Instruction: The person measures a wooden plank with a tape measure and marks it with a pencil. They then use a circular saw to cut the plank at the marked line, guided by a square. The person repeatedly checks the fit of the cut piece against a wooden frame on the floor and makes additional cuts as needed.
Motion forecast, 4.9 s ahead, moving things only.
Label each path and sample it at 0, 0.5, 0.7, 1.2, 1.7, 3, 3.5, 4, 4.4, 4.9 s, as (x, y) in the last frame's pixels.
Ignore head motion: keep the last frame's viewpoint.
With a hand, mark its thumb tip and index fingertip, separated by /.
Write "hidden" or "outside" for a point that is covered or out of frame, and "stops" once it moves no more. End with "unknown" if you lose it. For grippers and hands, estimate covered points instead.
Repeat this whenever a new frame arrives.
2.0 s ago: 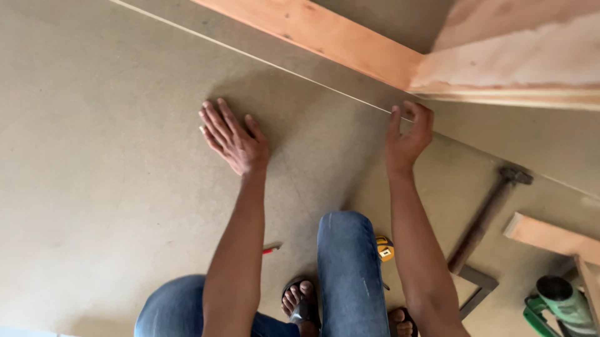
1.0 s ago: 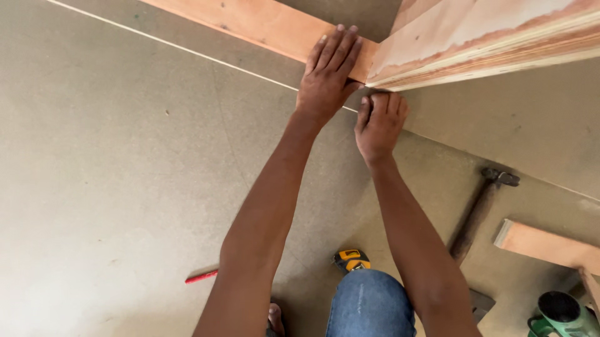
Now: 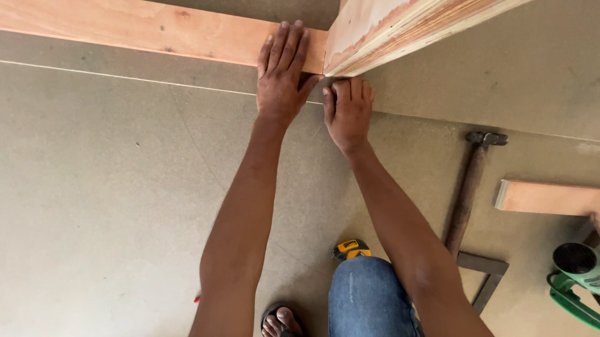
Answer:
left hand: (322, 77)/(307, 30) (323, 65)/(292, 8) (157, 73)/(96, 64) (35, 115)/outside (10, 117)/outside outside outside outside outside outside
right hand: (326, 88)/(334, 89) (342, 83)/(348, 78) (368, 86)/(378, 87) outside outside outside outside outside outside outside

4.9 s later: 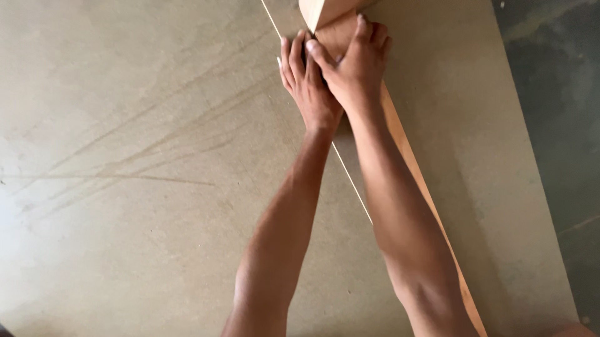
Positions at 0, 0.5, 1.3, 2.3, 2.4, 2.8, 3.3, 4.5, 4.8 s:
left hand: (332, 64)/(304, 40) (329, 75)/(299, 48) (335, 79)/(304, 51) (364, 231)/(355, 201) (391, 332)/(386, 300) outside outside outside/(512, 331) outside/(501, 317)
right hand: (313, 47)/(362, 22) (317, 47)/(350, 34) (316, 52)/(349, 39) (389, 283)/(424, 262) (414, 316)/(443, 295) outside outside outside outside

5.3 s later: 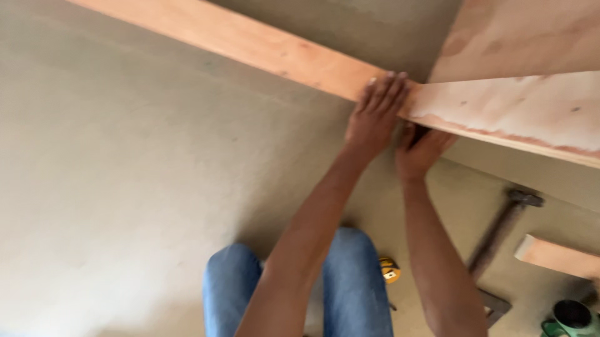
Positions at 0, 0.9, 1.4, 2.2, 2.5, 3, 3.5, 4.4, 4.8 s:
long plywood plank: (567, 259) (567, 259) (567, 259) (567, 232) (564, 224) (589, 250) (502, 203) (435, 184) (460, 173)
left hand: (393, 118)/(403, 84) outside (432, 317)/(435, 299) (516, 240)/(540, 215) (515, 230)/(538, 209) (513, 219)/(539, 214) (490, 230)/(478, 205) (338, 179)/(373, 163) (402, 179)/(395, 171)
right hand: (408, 123)/(435, 114) (371, 285)/(334, 254) outside (532, 255)/(516, 241) (531, 252)/(517, 240) (558, 252)/(538, 236) (542, 225)/(533, 220) (539, 234)/(527, 227) (554, 217)/(547, 218)

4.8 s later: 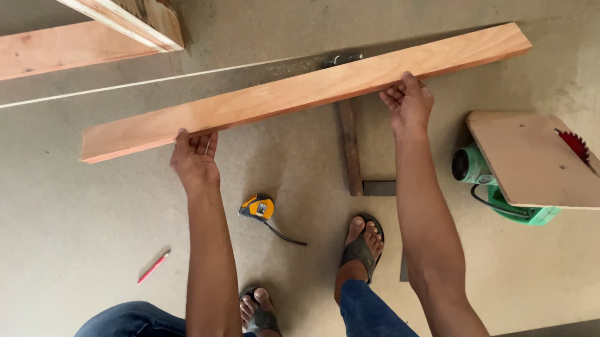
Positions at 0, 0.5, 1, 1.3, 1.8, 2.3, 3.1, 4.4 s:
long plywood plank: (309, 91) (315, 66) (349, 24) (365, 18) outside (321, 10) (300, 12) (346, 23)
wooden-handled hammer: (350, 131) (350, 131) (350, 131) (350, 131) (350, 131) (343, 138) (332, 126) (406, 114)
red pencil: (154, 267) (154, 267) (154, 267) (154, 267) (154, 267) (154, 267) (154, 267) (193, 231)
yellow tape measure: (258, 208) (258, 208) (258, 208) (258, 208) (258, 208) (258, 208) (258, 208) (285, 142)
left hand: (179, 130)/(189, 126) (187, 113)/(197, 112) (221, 70)/(228, 71) (231, 62)/(237, 62) (227, 65)/(231, 62) (233, 55)/(245, 58) (228, 51)/(243, 63) (201, 220)/(212, 225)
right hand: (407, 72)/(405, 78) (411, 58)/(406, 61) (442, 40)/(435, 37) (451, 36)/(445, 36) (426, 49)/(423, 54) (337, 140)/(352, 122) (328, 125)/(341, 105) (261, 176)/(250, 143)

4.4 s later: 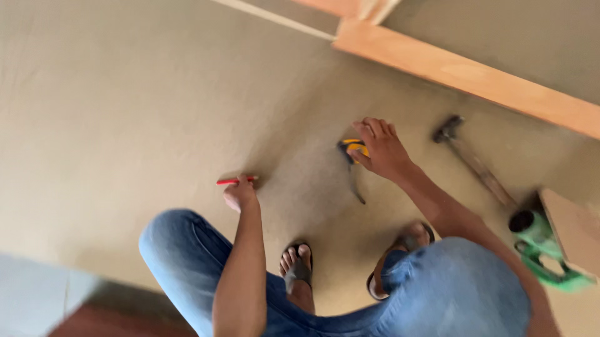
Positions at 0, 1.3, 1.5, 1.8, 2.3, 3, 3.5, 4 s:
long plywood plank: (487, 82) (476, 71) (478, 67) (492, 71) (447, 68) (439, 72) (441, 70) (439, 65)
red pencil: (237, 181) (455, 76) (463, 76) (451, 39) outside outside outside (387, 27)
yellow tape measure: (354, 150) (313, 184) stops
left hand: (244, 177)/(251, 186) (315, 103)/(304, 73) (318, 98)/(305, 65) (329, 86)/(315, 58) (324, 68)/(328, 52) (323, 72)/(328, 52) (321, 68)/(326, 49) (317, 89)/(307, 75)
right hand: (348, 157)/(354, 129) (428, 79)/(434, 63) (436, 82)/(443, 65) (422, 58)/(423, 38) (357, 19)/(352, 26) (345, 19)/(343, 24) (347, 16)/(342, 23) (365, 74)/(375, 37)

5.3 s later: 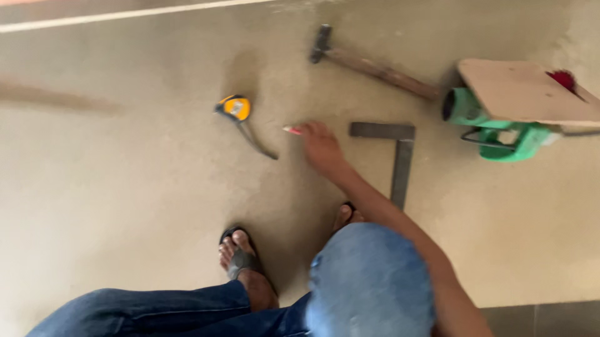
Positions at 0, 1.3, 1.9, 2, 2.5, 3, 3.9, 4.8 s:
long plywood plank: hidden (198, 119) (210, 73) (197, 68) (181, 108) (198, 98) (202, 102) (180, 103)
red pencil: (300, 132) (283, 139) stops
metal try square: (404, 139) (388, 128) (393, 124) (390, 121) (360, 24) outside (349, 16) (323, 8)
green circular saw with plywood base: (516, 108) (516, 108) (516, 108) (516, 108) (516, 108) (516, 108) (486, 101) (410, 80)
left hand: (277, 162)/(270, 106) (308, 111)/(305, 70) (306, 80)/(305, 33) (304, 72)/(301, 24) (301, 101)/(294, 56) (316, 100)/(290, 35) (316, 95)/(291, 42) (311, 97)/(288, 43)
right hand: (305, 140)/(297, 122) (373, 187)/(399, 176) (389, 186)/(396, 188) (389, 182)/(396, 183) (358, 105)/(369, 106) (332, 99)/(345, 98) (496, 140)/(486, 128) (418, 93)/(420, 99)

